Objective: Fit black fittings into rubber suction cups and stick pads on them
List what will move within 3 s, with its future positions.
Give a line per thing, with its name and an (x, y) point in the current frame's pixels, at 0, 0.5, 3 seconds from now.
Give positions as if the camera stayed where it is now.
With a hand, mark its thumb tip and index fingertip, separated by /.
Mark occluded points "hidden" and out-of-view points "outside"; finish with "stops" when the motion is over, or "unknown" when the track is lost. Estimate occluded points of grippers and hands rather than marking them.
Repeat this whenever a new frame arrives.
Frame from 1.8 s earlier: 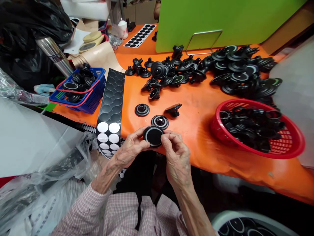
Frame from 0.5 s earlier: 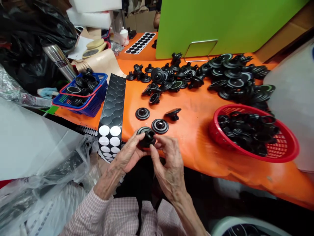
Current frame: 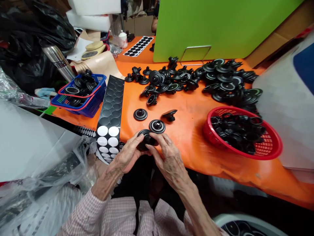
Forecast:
left hand: (145, 135)/(152, 134) (140, 133)/(145, 135) unknown
right hand: (146, 143)/(147, 134) (148, 142)/(149, 128) (86, 104)/(86, 107)

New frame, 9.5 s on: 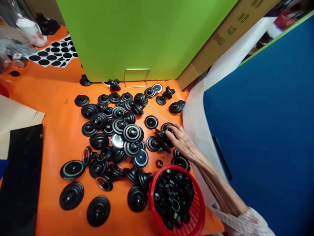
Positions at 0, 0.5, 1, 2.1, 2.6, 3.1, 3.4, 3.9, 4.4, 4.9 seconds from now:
black rubber suction cup: (167, 130) (161, 147) (161, 147) hidden hidden hidden hidden hidden hidden hidden
black rubber suction cup: (98, 211) (98, 211) (98, 211) (96, 228) outside outside outside outside outside outside
right hand: (169, 131)/(166, 128) outside/(96, 226) outside/(108, 225) (159, 212)/(158, 199) outside/(158, 230) outside/(114, 228) outside outside outside (154, 194)/(152, 183)

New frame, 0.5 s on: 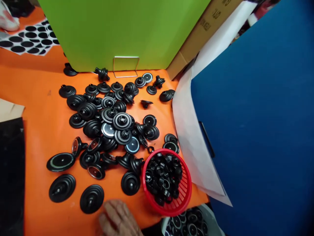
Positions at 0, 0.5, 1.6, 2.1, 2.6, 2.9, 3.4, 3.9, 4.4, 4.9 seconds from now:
black rubber suction cup: (92, 199) (92, 199) (91, 214) outside outside outside outside outside outside outside
black rubber suction cup: (62, 187) (62, 187) (62, 187) (62, 187) (62, 187) (62, 187) (62, 187) (62, 187) (62, 187) (80, 190)
small black fitting: hidden hidden hidden hidden (111, 231) outside outside outside outside (26, 228)
right hand: (102, 228)/(91, 211) (111, 222)/(103, 208) (151, 190)/(150, 179) (151, 221)/(150, 204) (112, 218)/(109, 210) outside outside outside (146, 175)/(145, 167) (105, 220)/(103, 215)

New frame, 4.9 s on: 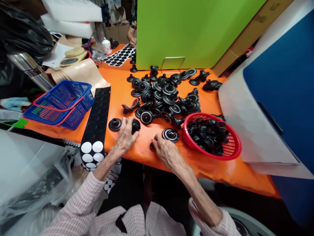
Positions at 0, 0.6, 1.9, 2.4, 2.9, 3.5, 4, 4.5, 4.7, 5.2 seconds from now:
black rubber suction cup: (135, 126) (143, 142) (119, 115) (115, 116) stops
black rubber suction cup: (170, 135) (170, 135) (170, 135) (164, 136) (139, 143) (146, 144) (146, 145) (146, 144) (134, 128) (119, 119)
small black fitting: (153, 146) (152, 145) hidden (116, 111) stops
small black fitting: hidden hidden hidden (215, 141) (185, 145) (156, 148) (153, 149) (147, 151) (138, 139) (119, 115)
left hand: (137, 130)/(135, 121) (146, 146)/(145, 135) (135, 122)/(125, 112) (167, 140)/(165, 132) (144, 145)/(139, 137) (150, 145)/(147, 137) (153, 148)/(149, 138) (148, 147)/(147, 139) (136, 128)/(133, 122) (140, 130)/(144, 119)
right hand: (153, 141)/(149, 143) (152, 149)/(150, 141) (190, 132)/(185, 131) (195, 133)/(197, 137) unknown

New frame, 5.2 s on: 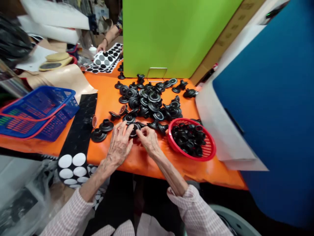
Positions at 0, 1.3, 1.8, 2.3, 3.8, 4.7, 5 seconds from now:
black rubber suction cup: (134, 130) (134, 149) (137, 149) (138, 149) (118, 130) stops
black rubber suction cup: hidden (140, 127) (140, 127) (140, 127) (143, 126) (137, 129) (132, 148)
black rubber suction cup: hidden (152, 127) (152, 127) (152, 127) hidden (149, 132) (147, 132)
small black fitting: hidden (148, 152) (143, 153) (139, 156) (117, 126) (118, 129) (118, 130)
left hand: (129, 137)/(132, 126) (136, 146)/(136, 147) (140, 149)/(140, 146) (142, 157)/(141, 148) (124, 135)/(123, 131) (133, 127)/(133, 130) (130, 143)/(130, 144)
right hand: (138, 129)/(138, 135) (148, 155)/(145, 149) (142, 157)/(140, 147) (141, 154)/(141, 150) (148, 126)/(146, 126) (154, 132)/(153, 126) (187, 143)/(187, 146)

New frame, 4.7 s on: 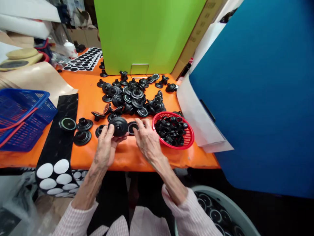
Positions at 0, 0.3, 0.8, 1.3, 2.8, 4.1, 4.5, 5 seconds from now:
black rubber suction cup: (118, 127) (116, 146) (113, 150) (119, 149) (118, 151) (118, 151) (113, 142) (101, 124)
small black fitting: hidden hidden (138, 149) (128, 150) (120, 157) (124, 152) (119, 142) hidden
left hand: (114, 125)/(115, 127) (113, 141)/(114, 142) (112, 146)/(115, 146) (122, 148)/(123, 143) (118, 158)/(117, 148) (120, 148)/(122, 146) (113, 138)/(114, 136) (115, 133)/(115, 138)
right hand: (137, 127)/(136, 121) (168, 133)/(168, 137) (139, 146)/(135, 144) (127, 154)/(125, 145) (119, 158)/(123, 147) (121, 155)/(121, 146) (128, 146)/(128, 134) (130, 134)/(128, 133)

